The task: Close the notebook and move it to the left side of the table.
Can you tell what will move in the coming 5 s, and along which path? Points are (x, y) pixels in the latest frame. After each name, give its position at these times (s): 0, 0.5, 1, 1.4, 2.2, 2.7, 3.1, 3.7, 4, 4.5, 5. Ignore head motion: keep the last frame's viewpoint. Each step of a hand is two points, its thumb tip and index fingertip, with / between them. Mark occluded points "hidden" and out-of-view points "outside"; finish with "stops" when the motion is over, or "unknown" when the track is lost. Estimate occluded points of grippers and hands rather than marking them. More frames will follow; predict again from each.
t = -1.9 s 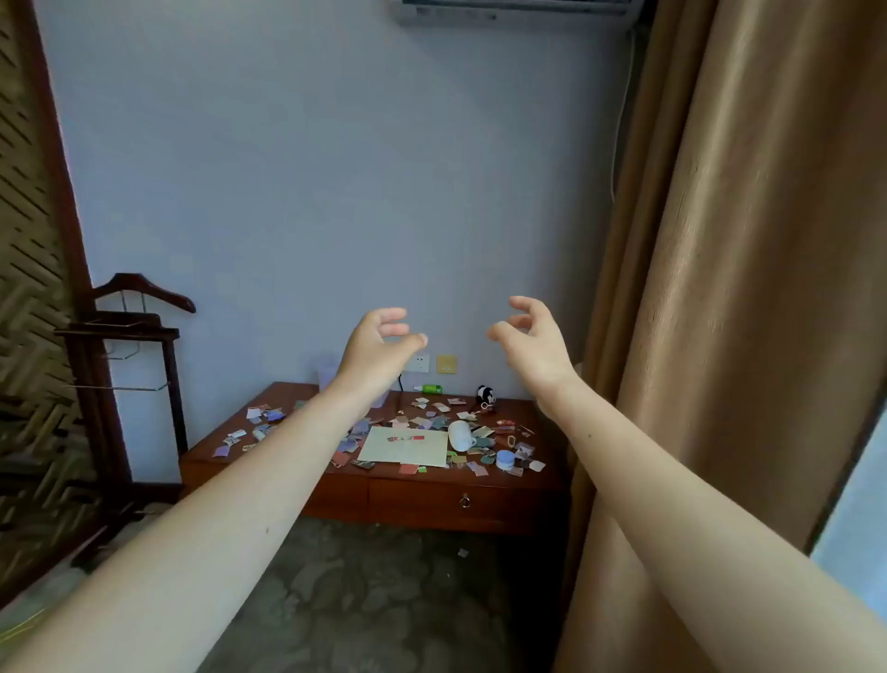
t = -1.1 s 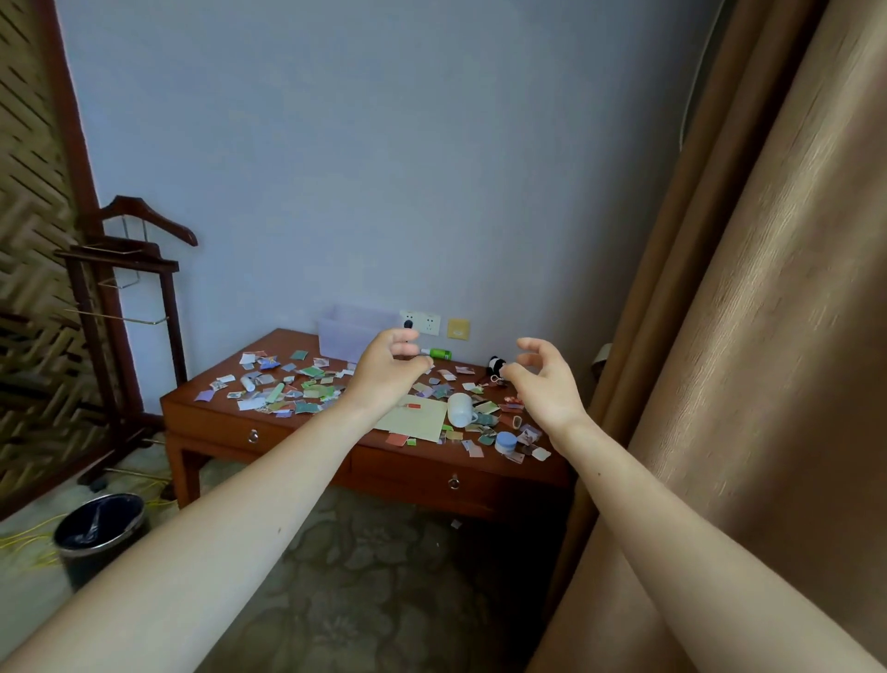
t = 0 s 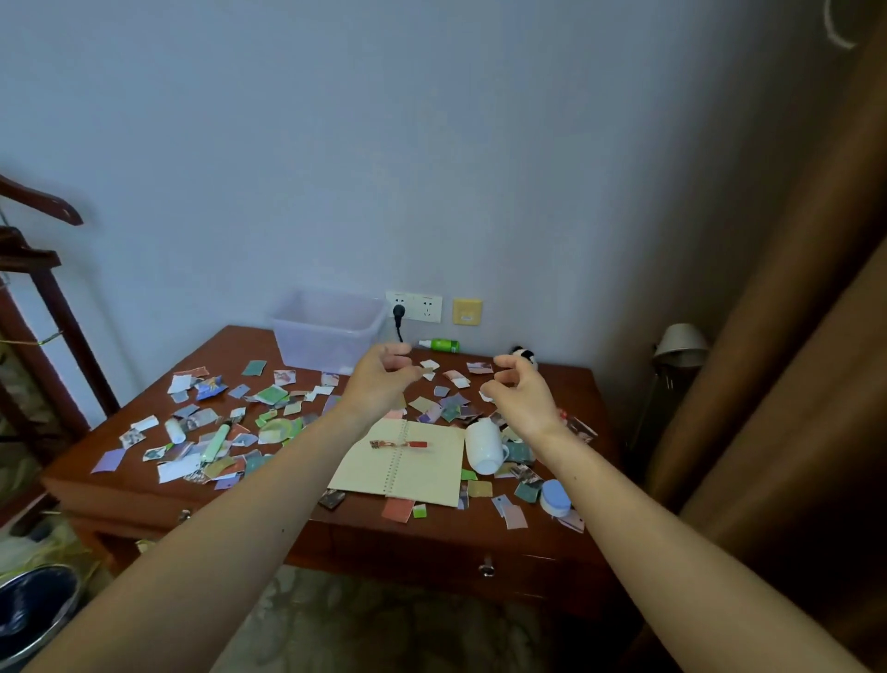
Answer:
spiral notebook: (399, 461) (399, 461) (399, 461) (399, 461) (399, 461) (397, 465) (393, 452) (391, 441) stops
red pen: (399, 444) (399, 444) (399, 444) (399, 444) (398, 425) (400, 434) (403, 422) (389, 409) (388, 407) (389, 407) (385, 417)
left hand: (421, 367)/(411, 348) (393, 386)/(388, 376) (388, 402)/(386, 395) (374, 419)/(379, 412) (370, 424)/(377, 407) (371, 437)/(373, 410) (371, 407)/(377, 410) (373, 394)/(382, 384) (378, 387)/(387, 376) (382, 386)/(384, 372) (395, 382)/(391, 375)
right hand: (483, 380)/(494, 357) (431, 394)/(434, 381) (407, 410)/(402, 403) (397, 437)/(393, 427) (396, 419)/(398, 422) (396, 422)/(399, 424) (404, 415)/(407, 417) (387, 396)/(392, 395) (388, 392)/(393, 390) (383, 389)/(394, 391) (390, 396)/(393, 400)

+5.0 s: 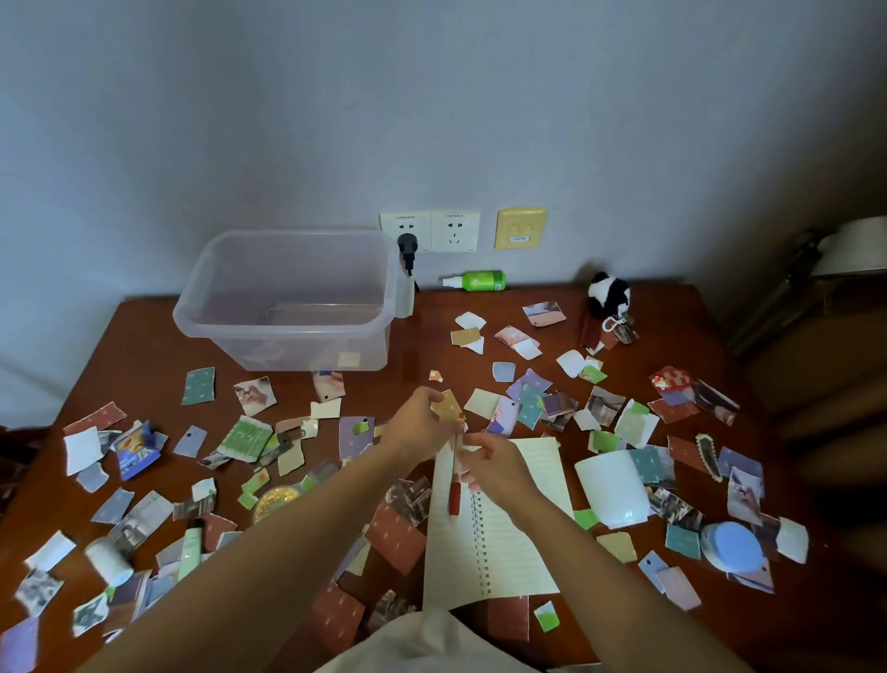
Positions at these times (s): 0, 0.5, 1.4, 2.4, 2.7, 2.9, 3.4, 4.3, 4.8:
spiral notebook: (481, 520) (523, 516) (525, 512) (381, 479) (249, 486) (179, 474) (106, 409) (164, 336) (165, 339)
left hand: (460, 419)/(444, 397) (509, 436)/(513, 447) (483, 461)/(458, 475) (309, 417)/(328, 437) (178, 422)/(201, 441) (110, 416)/(136, 429) (74, 390)/(82, 385) (141, 340)/(123, 317) (141, 341)/(135, 322)
right hand: (458, 445)/(458, 441) (530, 444)/(521, 451) (553, 497)/(554, 463) (420, 445)/(420, 430) (287, 468)/(284, 473) (227, 462)/(215, 461) (147, 397)/(147, 386) (184, 338)/(175, 330) (177, 336)/(175, 334)

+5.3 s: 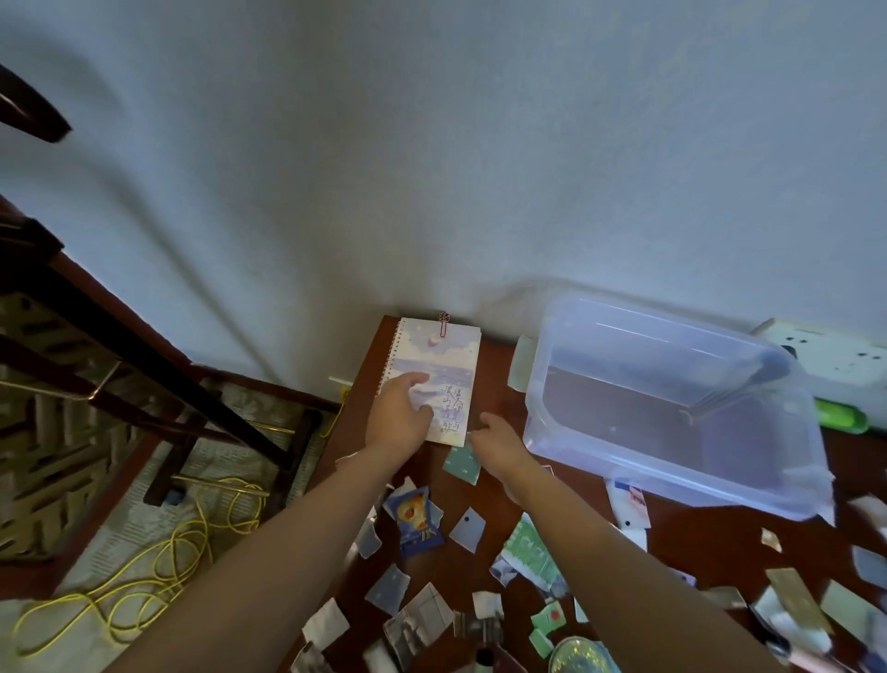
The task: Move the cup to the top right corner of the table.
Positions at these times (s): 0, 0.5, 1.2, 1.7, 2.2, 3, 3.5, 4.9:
pale green cream tube: outside outside outside outside outside outside (557, 665) hidden
left hand: (423, 406)/(426, 376) (464, 514)/(467, 484) (459, 637)/(464, 603) outside/(460, 659) outside/(470, 660) outside/(472, 661) outside/(552, 655) outside
right hand: (467, 437)/(480, 416) (524, 541)/(514, 512) (542, 672)/(522, 644) outside/(503, 671) outside/(510, 672) outside outside outside

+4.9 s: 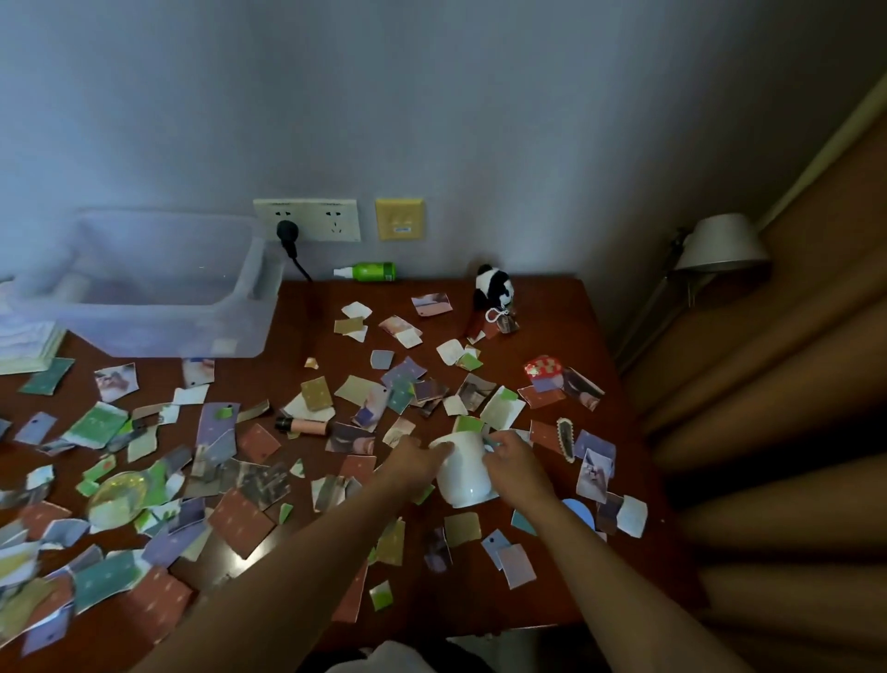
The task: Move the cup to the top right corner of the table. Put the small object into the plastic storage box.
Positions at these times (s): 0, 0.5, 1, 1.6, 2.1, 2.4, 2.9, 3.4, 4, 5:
white mug: (464, 469) (462, 467) (441, 423) (500, 348) (584, 288) (580, 274) (563, 279) stops
panda plush keychain: (493, 289) (493, 289) (493, 289) (493, 289) (493, 289) (493, 289) (493, 289) (493, 289) (488, 281) (473, 262)
left hand: (450, 441)/(426, 454) (477, 441)/(445, 464) (448, 432)/(441, 405) (507, 379)/(495, 324) (596, 308)/(580, 264) (606, 283)/(581, 253) (590, 280)/(567, 256) (556, 271)/(548, 250) (477, 274)/(479, 285) (437, 255)/(438, 256)
right hand: (487, 452)/(484, 436) (482, 447)/(482, 443) (486, 405)/(477, 386) (547, 332)/(539, 334) (626, 274)/(618, 276) (617, 262)/(610, 264) (596, 268)/(590, 268) (610, 256)/(604, 247) (490, 291)/(498, 258) (482, 249)/(477, 253)

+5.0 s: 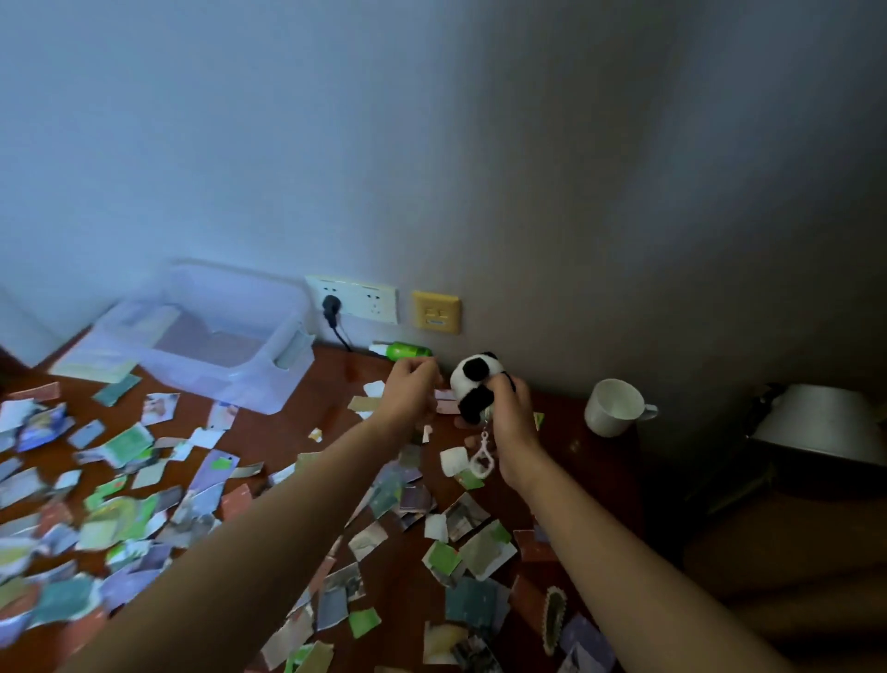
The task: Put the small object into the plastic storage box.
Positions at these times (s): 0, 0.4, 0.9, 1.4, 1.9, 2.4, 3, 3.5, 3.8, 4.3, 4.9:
panda plush keychain: (478, 386) (342, 366) (237, 321) (269, 328) (295, 353) (265, 355) stops
pale green cream tube: hidden (287, 409) (156, 312) (219, 333) (254, 353) (243, 356) stops
left hand: (435, 374)/(439, 373) (267, 386)/(274, 361) (159, 309)/(159, 310) (223, 321)/(230, 317) (260, 336)/(263, 338) (241, 328)/(246, 331) (186, 361)/(202, 364) (189, 345)/(206, 336) (254, 357)/(271, 349) (354, 388)/(367, 371) (401, 367)/(410, 340)
right hand: (485, 378)/(487, 378) (345, 358)/(341, 366) (228, 308)/(240, 316) (251, 323)/(272, 318) (282, 351)/(308, 337) (259, 340)/(266, 330) (223, 361)/(240, 345) (231, 359)/(248, 341) (299, 396)/(312, 370) (404, 418)/(414, 391) (438, 393)/(443, 373)

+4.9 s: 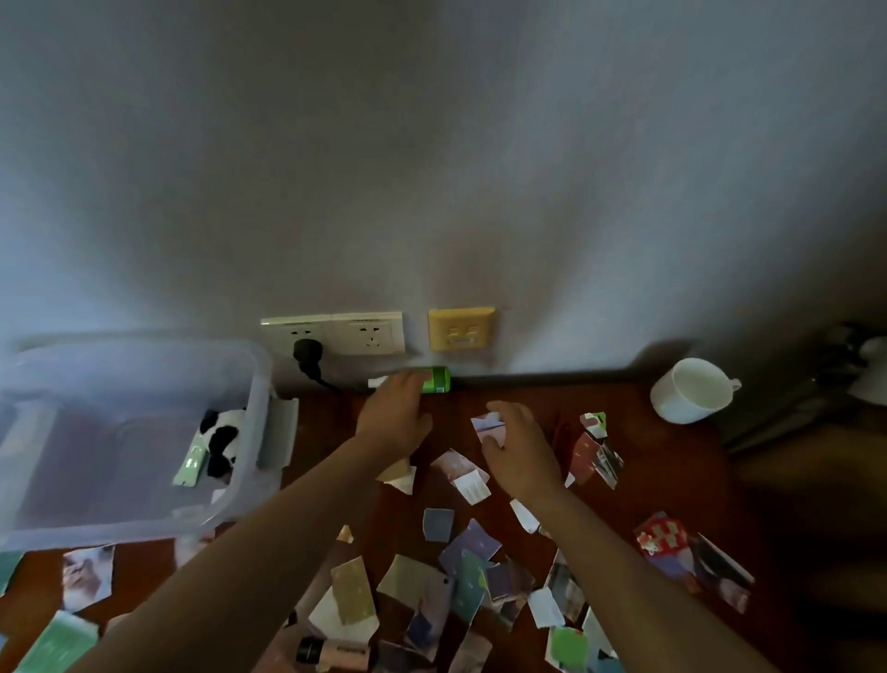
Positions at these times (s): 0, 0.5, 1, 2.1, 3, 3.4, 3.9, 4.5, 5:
green spray bottle: (432, 380) (434, 396) (484, 406) (336, 416) (131, 418) (163, 431) (169, 447) (22, 523) (22, 523)
dark red lipstick tube: (564, 444) (564, 444) hidden (397, 437) (161, 447) (180, 443) (165, 465) hidden hidden
left hand: (427, 411)/(425, 369) (430, 406)/(431, 368) (492, 406)/(477, 397) (314, 408)/(329, 428) (108, 427)/(121, 429) (145, 428)/(144, 427) (135, 429)/(153, 424) (22, 572)/(39, 542) outside
right hand: (489, 436)/(485, 406) (490, 429)/(485, 402) (543, 443)/(559, 409) (375, 458)/(402, 405) (137, 448)/(157, 433) (150, 448)/(192, 423) (169, 445)/(154, 455) (138, 556)/(105, 550) outside

